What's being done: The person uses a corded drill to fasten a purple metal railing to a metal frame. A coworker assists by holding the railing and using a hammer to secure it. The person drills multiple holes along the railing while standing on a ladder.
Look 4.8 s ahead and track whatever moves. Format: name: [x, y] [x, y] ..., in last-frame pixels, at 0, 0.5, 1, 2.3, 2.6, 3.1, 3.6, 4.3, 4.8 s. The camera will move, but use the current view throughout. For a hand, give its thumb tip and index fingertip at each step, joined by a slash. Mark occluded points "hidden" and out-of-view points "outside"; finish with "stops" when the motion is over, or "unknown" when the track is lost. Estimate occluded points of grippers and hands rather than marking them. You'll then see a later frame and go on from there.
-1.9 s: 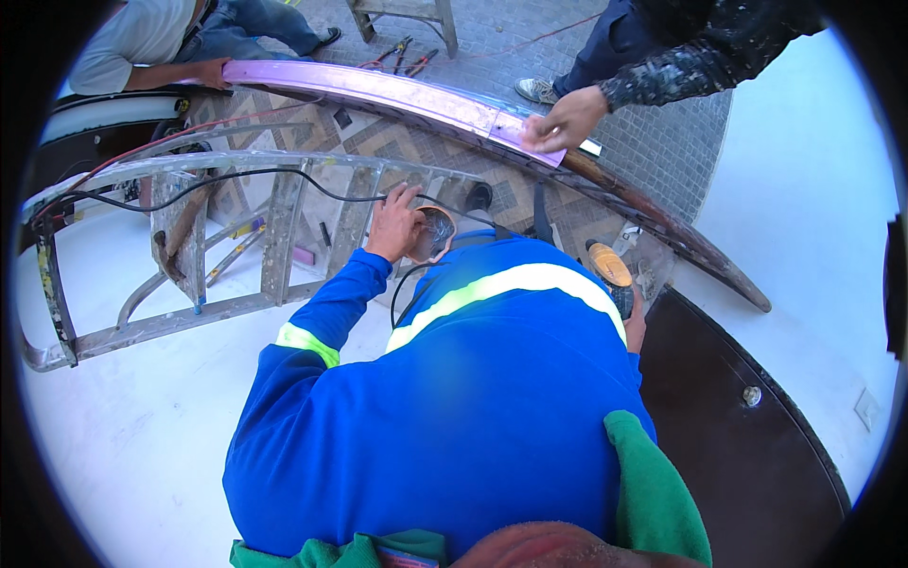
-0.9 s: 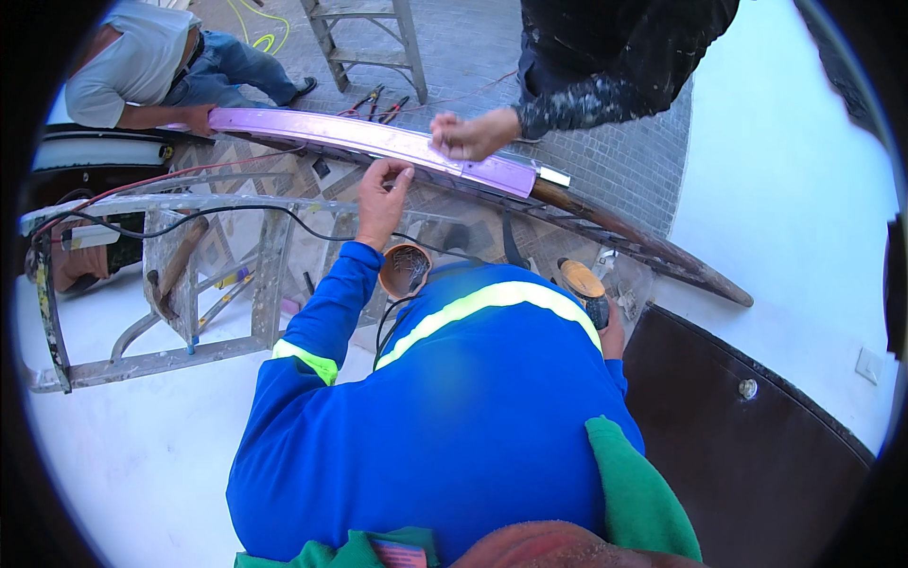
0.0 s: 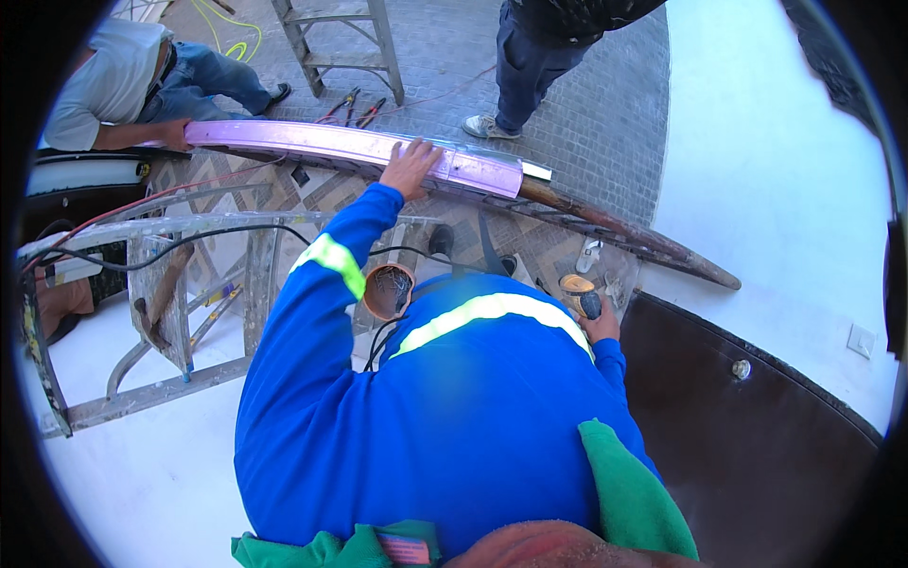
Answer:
yellow corded drill: [580, 291] [574, 316] [564, 311] [559, 304] [558, 301] stops
left hand: [422, 193]/[442, 149] [438, 193]/[484, 157] [443, 187]/[481, 156] [398, 178]/[411, 138] stops
right hand: [575, 318]/[598, 297] [570, 342]/[594, 320] [560, 337]/[585, 312] [558, 330]/[580, 304] [557, 327]/[578, 303] stops

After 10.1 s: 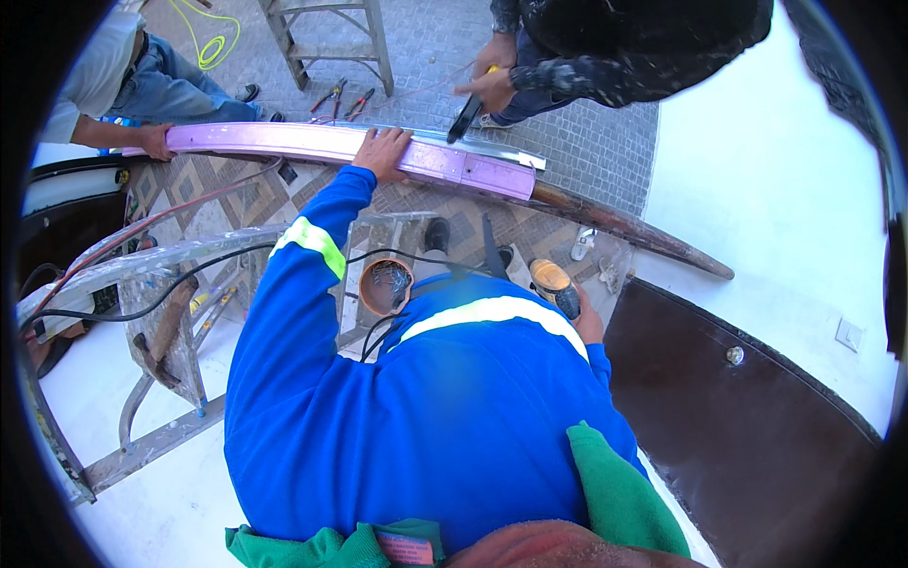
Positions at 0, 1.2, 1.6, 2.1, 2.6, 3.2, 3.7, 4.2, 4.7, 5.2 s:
yellow corded drill: [553, 283] [548, 240] [534, 193] [542, 179] [548, 203] [538, 214] [515, 241] [549, 256] [554, 279] [535, 274]
long purple metal rail: [350, 143] [359, 126] [364, 134] [374, 148] [378, 157] [378, 161] [374, 161] [384, 144] [436, 148] [526, 183]
left hand: [402, 180]/[410, 132] [408, 156]/[408, 120] [419, 166]/[425, 122] [426, 182]/[433, 138] [432, 191]/[441, 148] [429, 189]/[440, 153] [432, 192]/[441, 161] [464, 169]/[454, 147] [505, 180]/[507, 154] [513, 194]/[536, 171]
right hand: [554, 311]/[576, 282] [556, 287]/[575, 244] [548, 236]/[564, 191] [555, 219]/[569, 179] [563, 239]/[572, 195] [553, 256]/[564, 209] [539, 284]/[544, 231] [538, 297]/[570, 268] [554, 303]/[544, 289] [530, 295]/[517, 279]

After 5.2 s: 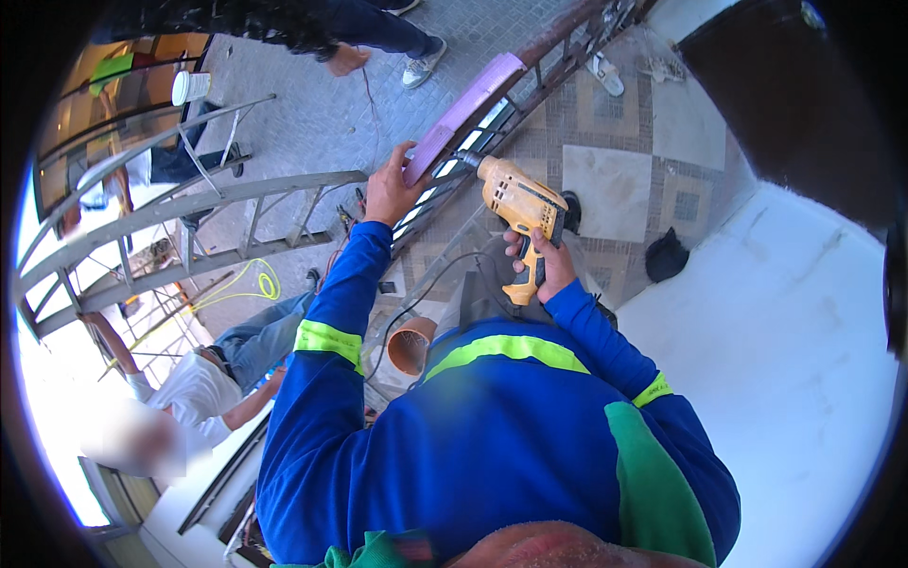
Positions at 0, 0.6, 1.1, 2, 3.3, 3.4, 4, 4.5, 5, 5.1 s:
yellow corded drill: [524, 203] [512, 210] [500, 212] [486, 214] [487, 229] [489, 228] [483, 228] [475, 226] [475, 222] [467, 231]
long purple metal rail: [423, 159] [417, 140] [406, 161] [394, 167] stops
left hand: [429, 177]/[413, 143] [417, 155]/[400, 138] [417, 152]/[399, 141] [408, 175]/[390, 166] [406, 180]/[392, 176] stops
right hand: [535, 230]/[519, 223] [523, 241]/[511, 232] [504, 247]/[494, 231] [479, 259]/[496, 226] [482, 277]/[490, 249] [485, 271]/[489, 248] [479, 274]/[493, 241] [476, 271]/[504, 227] [481, 270]/[507, 218] [478, 278]/[500, 226]

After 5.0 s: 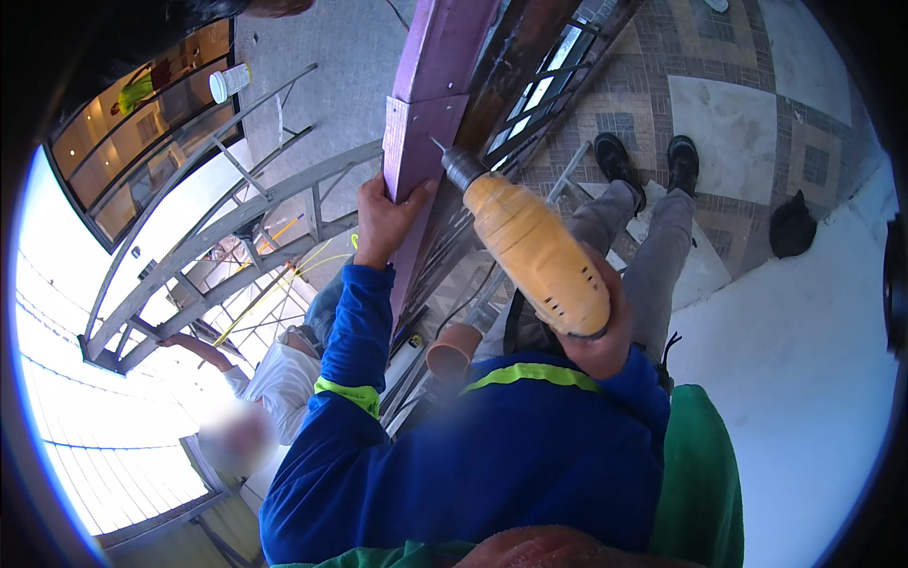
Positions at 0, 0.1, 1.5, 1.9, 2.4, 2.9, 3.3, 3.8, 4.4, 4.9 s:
yellow corded drill: [533, 251] [523, 262] [536, 255] [527, 255] [527, 251] [521, 257] [522, 251] [510, 257] stops
long purple metal rail: [410, 172] [410, 173] [409, 176] [407, 173] [408, 173] [404, 175] [402, 176] [394, 178] stops
left hand: [430, 183]/[418, 177] [430, 184]/[418, 178] [431, 186]/[418, 177] [428, 185]/[417, 175] [425, 187]/[417, 174] [423, 188]/[415, 176] [421, 187]/[414, 174] [412, 188]/[405, 178] stops
right hand: [544, 320]/[582, 248] [542, 327]/[572, 258] [538, 325]/[580, 255] [537, 323]/[572, 255] [535, 322]/[572, 246] [540, 327]/[566, 247] [535, 322]/[566, 243] [527, 322]/[555, 243] [528, 325]/[551, 247] [535, 321]/[550, 250]

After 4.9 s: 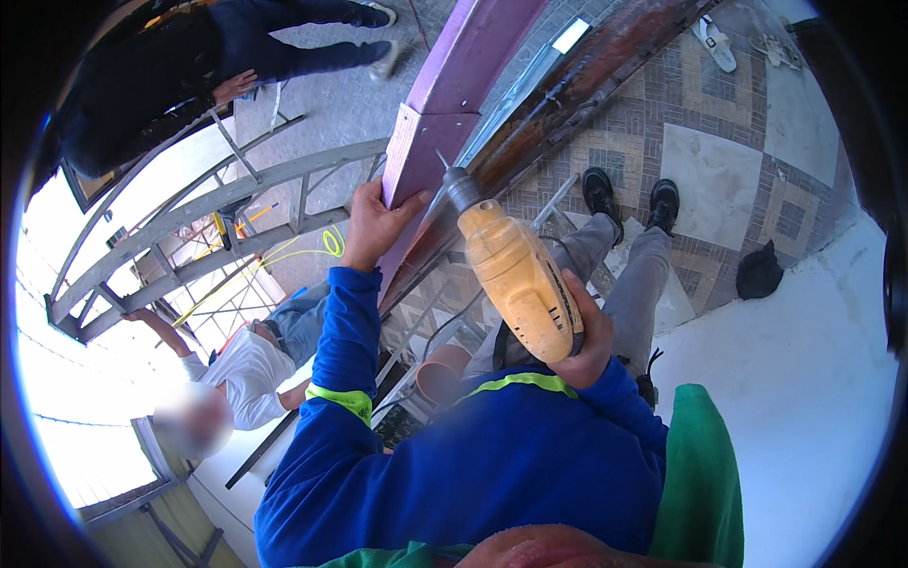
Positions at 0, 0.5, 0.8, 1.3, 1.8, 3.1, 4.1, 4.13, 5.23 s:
yellow corded drill: [518, 277] [518, 276] [518, 275] [514, 275] [510, 273] [508, 268] [494, 277] [494, 277] [494, 260]
long purple metal rail: [407, 182] [403, 182] [400, 183] [396, 183] [391, 183] [390, 181] [380, 188] [380, 187] [373, 177]
left hand: [426, 197]/[418, 185] [424, 197]/[414, 185] [420, 198]/[411, 187] [416, 198]/[407, 189] [411, 197]/[402, 188] [409, 195]/[400, 185] [401, 200]/[394, 193] [401, 200]/[394, 193] [395, 192]/[387, 183]
right hand: [536, 335]/[562, 272] [536, 333]/[565, 269] [531, 334]/[562, 268] [526, 335]/[560, 270] [525, 335]/[556, 267] [527, 330]/[555, 263] [525, 336]/[539, 273] [524, 335]/[539, 272] [523, 319]/[541, 252]

